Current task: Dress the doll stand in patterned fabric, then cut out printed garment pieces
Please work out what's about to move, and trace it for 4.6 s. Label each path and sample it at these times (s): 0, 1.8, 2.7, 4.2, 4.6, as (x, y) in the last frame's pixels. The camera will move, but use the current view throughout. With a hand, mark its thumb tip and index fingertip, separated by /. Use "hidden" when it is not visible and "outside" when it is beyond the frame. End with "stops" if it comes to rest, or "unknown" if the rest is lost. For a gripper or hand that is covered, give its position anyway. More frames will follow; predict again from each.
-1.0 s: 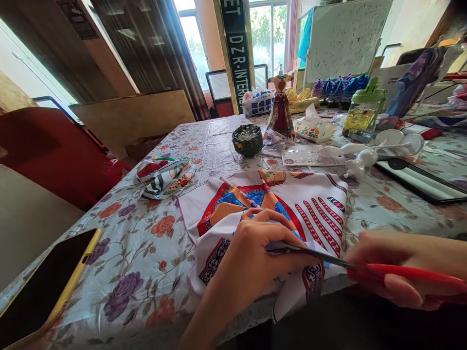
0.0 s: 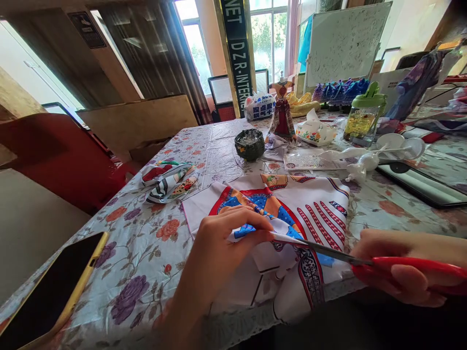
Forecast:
red-handled scissors: (372, 263) (374, 273) (372, 273) stops
left hand: (272, 233)/(272, 234) (322, 268)/(317, 263) (325, 269)/(320, 261) (322, 271)/(314, 261) (322, 273)/(314, 260)
right hand: (383, 291)/(375, 286) (390, 294)/(369, 297) (400, 300)/(379, 304) (394, 314)/(404, 309) (388, 313)/(389, 305)

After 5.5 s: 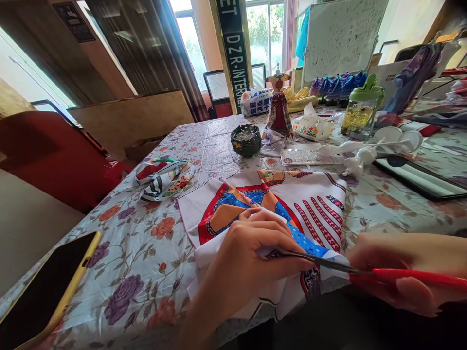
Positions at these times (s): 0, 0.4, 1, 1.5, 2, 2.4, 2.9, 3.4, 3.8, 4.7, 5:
left hand: (319, 275)/(310, 265) (327, 271)/(320, 267) (324, 270)/(315, 265) (324, 271)/(316, 266) (323, 271)/(317, 265) (321, 273)/(316, 265) (318, 273)/(314, 260) (318, 270)/(311, 263) (321, 274)/(316, 267) (317, 272)/(313, 264) (317, 273)/(313, 263)
right hand: (403, 313)/(397, 299) (402, 315)/(384, 296) (402, 315)/(400, 301) (410, 316)/(394, 302) (392, 311)/(406, 305) (377, 299)/(404, 306) (382, 308)/(408, 305) (407, 317)/(386, 296) (397, 312)/(393, 300) (390, 313)/(412, 308) (384, 307)/(413, 309)

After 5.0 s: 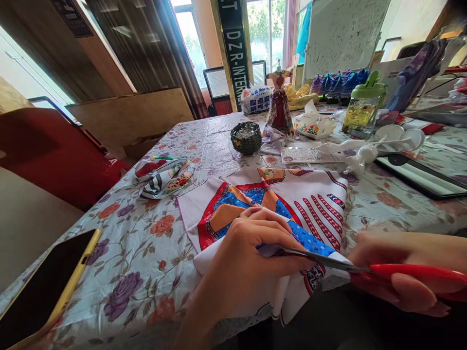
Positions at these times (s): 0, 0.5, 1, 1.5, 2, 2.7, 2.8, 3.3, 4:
red-handled scissors: (369, 270) (369, 271) (368, 268) (368, 270) (369, 270) (371, 271) (371, 271) (370, 272) (369, 259)
left hand: (318, 271)/(314, 262) (316, 274)/(310, 259) (310, 263)/(305, 253) (317, 268)/(313, 258) (318, 270)/(311, 259) (317, 271)/(311, 263) (317, 272)/(311, 262) (316, 270)/(310, 260) (279, 287)/(282, 231)
right hand: (385, 306)/(414, 308) (390, 306)/(413, 307) (391, 308)/(415, 304) (400, 314)/(401, 302) (388, 310)/(416, 307) (380, 300)/(418, 308) (383, 301)/(414, 307) (387, 304)/(393, 304) (389, 294)/(409, 289)

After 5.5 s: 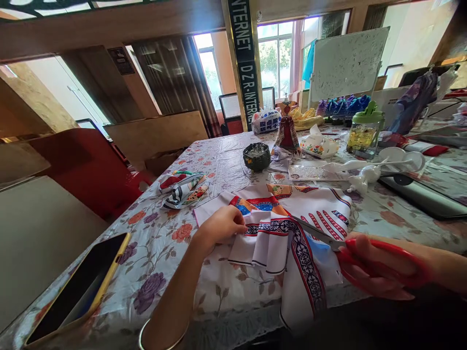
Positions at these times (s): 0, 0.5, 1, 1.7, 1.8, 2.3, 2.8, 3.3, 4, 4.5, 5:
red-handled scissors: (347, 249) (349, 257) (352, 266) (348, 261) (344, 259) (335, 255) stops
white fabric printed with garment pieces: (277, 226) (279, 226) (287, 216) stops
left hand: (248, 229)/(244, 231) (243, 197)/(243, 189) (307, 252)/(303, 240) (301, 245)/(297, 240) (299, 244)/(296, 238) (301, 245)/(298, 238) (307, 246)/(300, 238) (306, 245)/(302, 239) (307, 247)/(303, 240) (307, 253)/(301, 243) (301, 250)/(296, 236)

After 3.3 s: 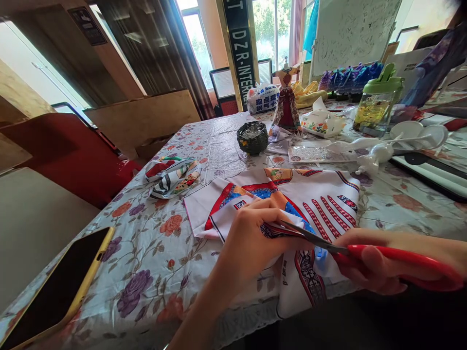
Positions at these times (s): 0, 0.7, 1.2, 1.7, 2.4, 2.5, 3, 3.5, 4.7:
left hand: (313, 242)/(308, 235) (314, 244)/(309, 235) (314, 251)/(306, 238) (307, 248)/(301, 231) (305, 245)/(302, 236) (305, 245)/(302, 237) (304, 243)/(297, 238) (303, 242)/(291, 236) (303, 242)/(288, 235)

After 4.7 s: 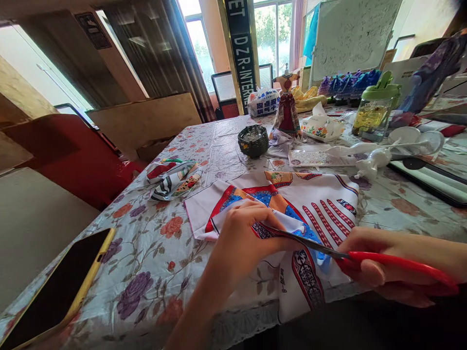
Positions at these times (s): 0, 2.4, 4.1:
red-handled scissors: (349, 257) (351, 230) hidden
white fabric printed with garment pieces: (285, 215) (273, 224) (275, 221)
left hand: (303, 245)/(288, 238) (239, 206)/(238, 209) (237, 217)/(243, 198)
right hand: (347, 280)/(356, 283) (339, 231)/(355, 260) unknown

